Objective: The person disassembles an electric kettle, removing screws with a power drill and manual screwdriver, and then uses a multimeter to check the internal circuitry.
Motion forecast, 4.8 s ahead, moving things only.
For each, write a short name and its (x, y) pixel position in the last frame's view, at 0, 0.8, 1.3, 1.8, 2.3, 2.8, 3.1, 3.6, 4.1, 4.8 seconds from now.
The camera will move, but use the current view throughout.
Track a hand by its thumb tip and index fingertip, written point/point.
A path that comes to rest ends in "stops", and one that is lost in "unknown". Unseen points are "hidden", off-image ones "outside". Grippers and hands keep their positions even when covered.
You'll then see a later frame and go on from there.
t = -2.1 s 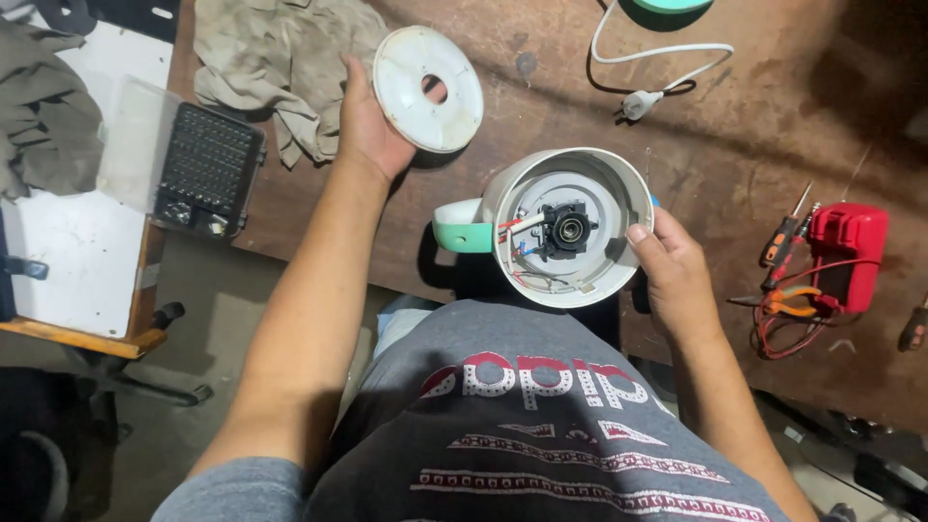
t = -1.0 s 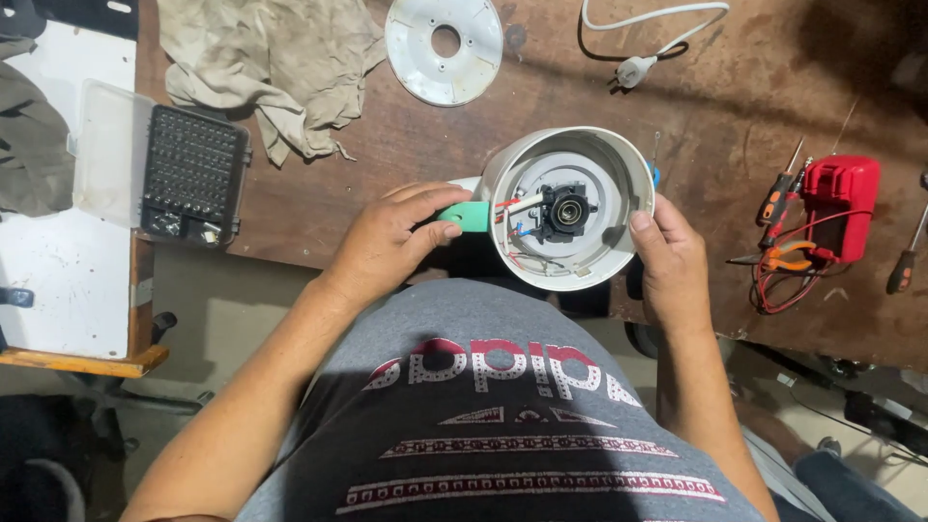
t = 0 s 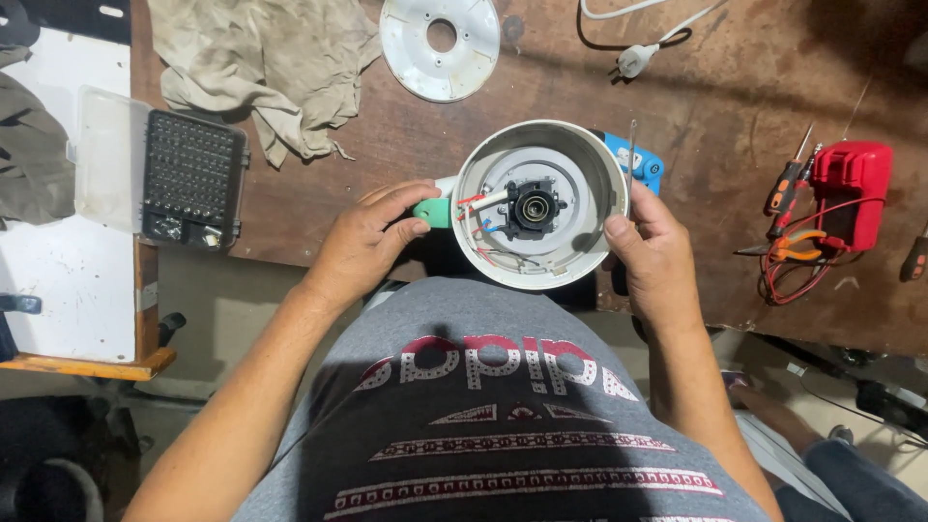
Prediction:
white electric kettle with green handle: (536, 204) (541, 209) (529, 207) (531, 206) (549, 193) (493, 176) (494, 174) (472, 183) (459, 195) (477, 195)
long black-handled screwdriver: (631, 171) (635, 175) (622, 179) (619, 181) (600, 190) (586, 197) (602, 172) (582, 193) (611, 198) (613, 206)
left hand: (430, 222)/(438, 190) (435, 226)/(443, 194) (425, 221)/(434, 190) (424, 221)/(430, 186) (432, 228)/(455, 179) (479, 217)/(476, 174) (452, 234)/(449, 170) (472, 237)/(469, 181) (524, 236)/(526, 197) (541, 231)/(545, 204)
right hand: (608, 212)/(614, 173) (610, 216)/(617, 174) (602, 220)/(609, 174) (601, 218)/(609, 175) (637, 193)/(634, 204) (571, 185)/(563, 182) (592, 184)/(579, 182) (593, 181)/(580, 184) (561, 221)/(560, 190) (581, 225)/(568, 198)

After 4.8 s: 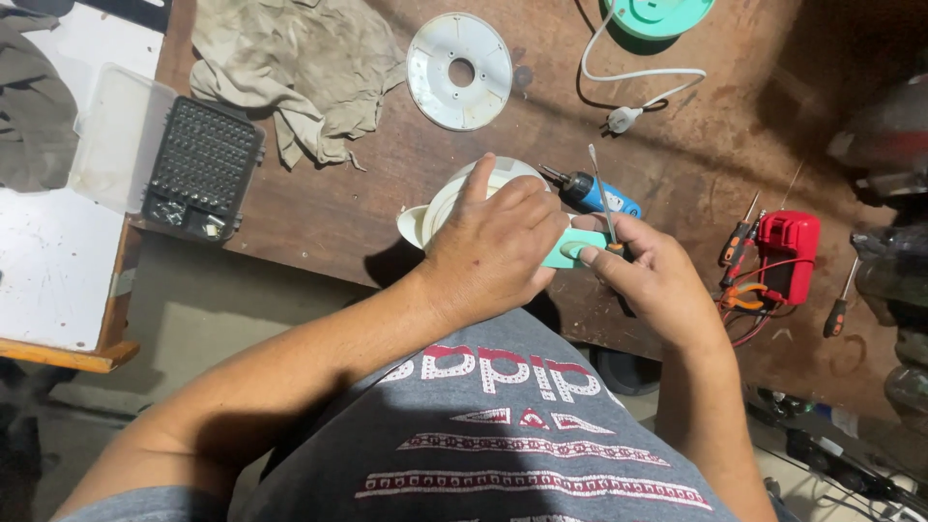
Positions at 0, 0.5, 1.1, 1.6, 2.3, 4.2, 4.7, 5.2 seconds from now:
white electric kettle with green handle: (493, 215) (489, 214) (503, 211) (537, 215) (537, 232) (545, 223) stops
long black-handled screwdriver: (613, 236) (617, 238) (636, 224) (620, 224) (653, 174) (689, 183) stops
red digital multimeter: (786, 257) (786, 257) (786, 257) (786, 257) (786, 257) (786, 257) (786, 257) (782, 231)
left hand: (548, 253)/(555, 228) (550, 255)/(560, 226) (517, 256)/(522, 206) (469, 260)/(450, 217) (517, 322)/(486, 287) (337, 413)/(320, 385) (344, 356)/(323, 335) (557, 352)/(537, 330)
right hand: (584, 250)/(572, 226) (590, 248)/(579, 229) (613, 222)/(604, 206) (607, 215)/(593, 200) (638, 167)/(621, 154) (662, 321)/(669, 295) (649, 377)/(650, 359) (780, 260)/(806, 249)

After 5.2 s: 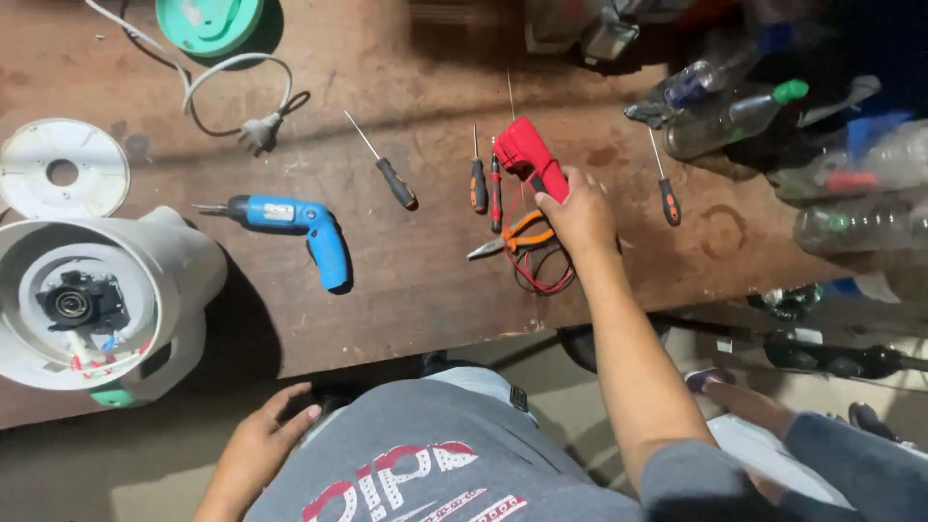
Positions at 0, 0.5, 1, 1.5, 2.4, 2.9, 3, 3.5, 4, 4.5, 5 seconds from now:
red digital multimeter: (531, 160) (529, 152) (526, 177) (522, 204) (511, 169) (505, 150) stops
red-lead test probe: hidden hidden hidden hidden (575, 218) (575, 218) (575, 218) (567, 193) (567, 209) (561, 210) (553, 212)
left hand: (314, 404)/(308, 385) (496, 192)/(475, 173) (456, 206)/(422, 168) (388, 388)/(371, 360) outside/(340, 496) outside/(336, 505) (349, 500)/(342, 472) (400, 323)/(393, 295) (444, 248)/(440, 228) (422, 234)/(419, 216) (420, 253)/(416, 233)
right hand: (545, 189)/(569, 165) (537, 177)/(549, 161) (525, 162)/(525, 157) (532, 201)/(547, 197) (555, 420)/(560, 394) (551, 384)/(555, 356) (561, 355)/(566, 329) (568, 220)/(569, 214) (565, 206)/(581, 197) (568, 205)/(580, 198) (539, 237)/(562, 228)

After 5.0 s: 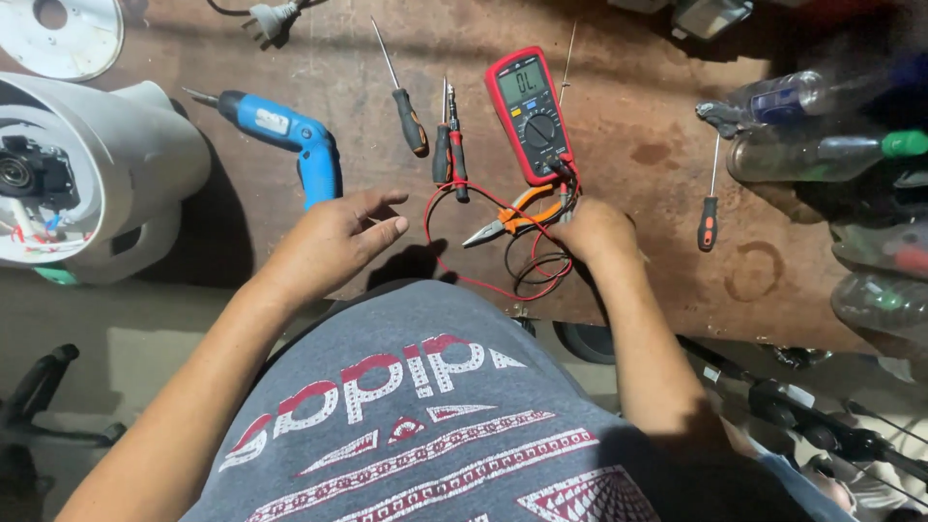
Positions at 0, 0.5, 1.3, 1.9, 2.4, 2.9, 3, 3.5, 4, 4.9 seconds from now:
red-lead test probe: (566, 207) (844, 252) (384, 131) (77, 273) (39, 277) (72, 308) (76, 306) (86, 256) (115, 244) (155, 249)
black-lead test probe: (573, 212) (854, 256) outside outside outside outside outside outside (15, 307) (43, 316)
left hand: (395, 223)/(400, 197) (346, 222)/(352, 189) outside outside outside outside outside outside outside (26, 270)/(35, 262)
right hand: (541, 231)/(571, 226) (770, 202)/(775, 202) (368, 96)/outside (34, 289)/(27, 231) outside/(57, 229) (44, 309)/(57, 289) (46, 309)/(62, 288) (55, 253)/(63, 236) (83, 237)/(94, 221) (118, 245)/(135, 237)

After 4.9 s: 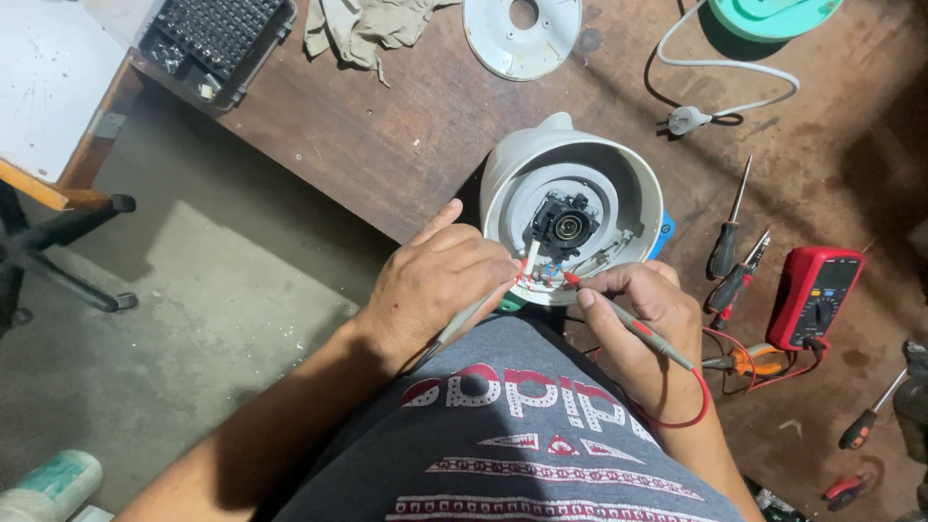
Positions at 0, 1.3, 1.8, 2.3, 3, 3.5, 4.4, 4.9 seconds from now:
black-lead test probe: (470, 313) (470, 313) (471, 309) (471, 309) (481, 310) stops

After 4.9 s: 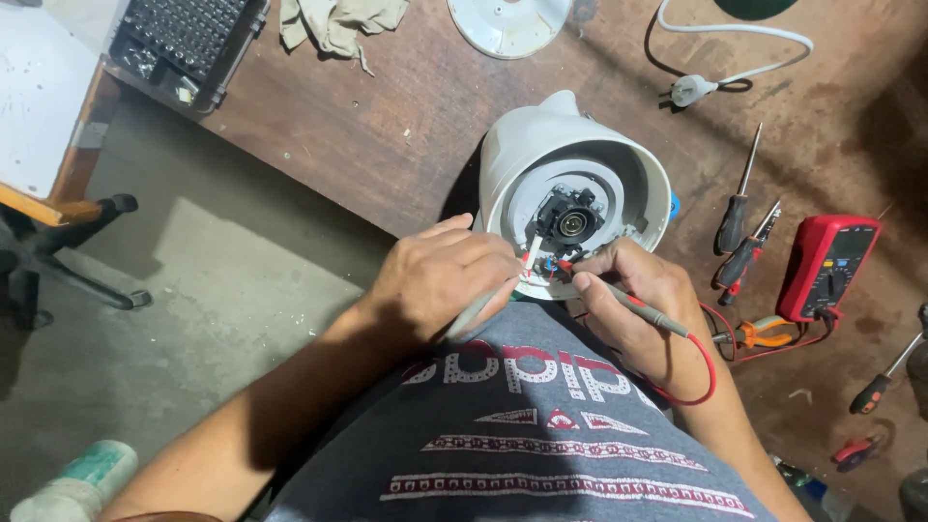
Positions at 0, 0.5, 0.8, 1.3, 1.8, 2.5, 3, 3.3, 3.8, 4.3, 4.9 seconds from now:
red-lead test probe: (626, 299) (627, 298) (619, 303) (611, 304) (610, 305) (617, 293) (671, 286) (708, 313) (718, 335) (712, 340) hidden
black-lead test probe: (477, 306) (479, 306) (477, 304) (483, 299) (480, 299) (472, 293) (452, 276) (452, 283) (505, 322) (674, 362) hidden
left hand: (517, 277)/(509, 280) (520, 270)/(514, 272) (521, 274)/(515, 272) (521, 271)/(512, 270) (519, 271)/(510, 269) (516, 267)/(510, 263) (505, 261)/(508, 256) (498, 256)/(510, 236) (544, 284)/(552, 261) (663, 364)/(704, 318) (525, 340)/(536, 316)
right hand: (578, 281)/(583, 280) (579, 276)/(584, 277) (573, 278)/(577, 280) (570, 281)/(576, 281) (568, 280)/(570, 280) (578, 268)/(575, 266) (618, 266)/(604, 264) (677, 280)/(635, 261) (669, 336)/(651, 300) (679, 357)/(646, 312) (876, 359)/(893, 350)

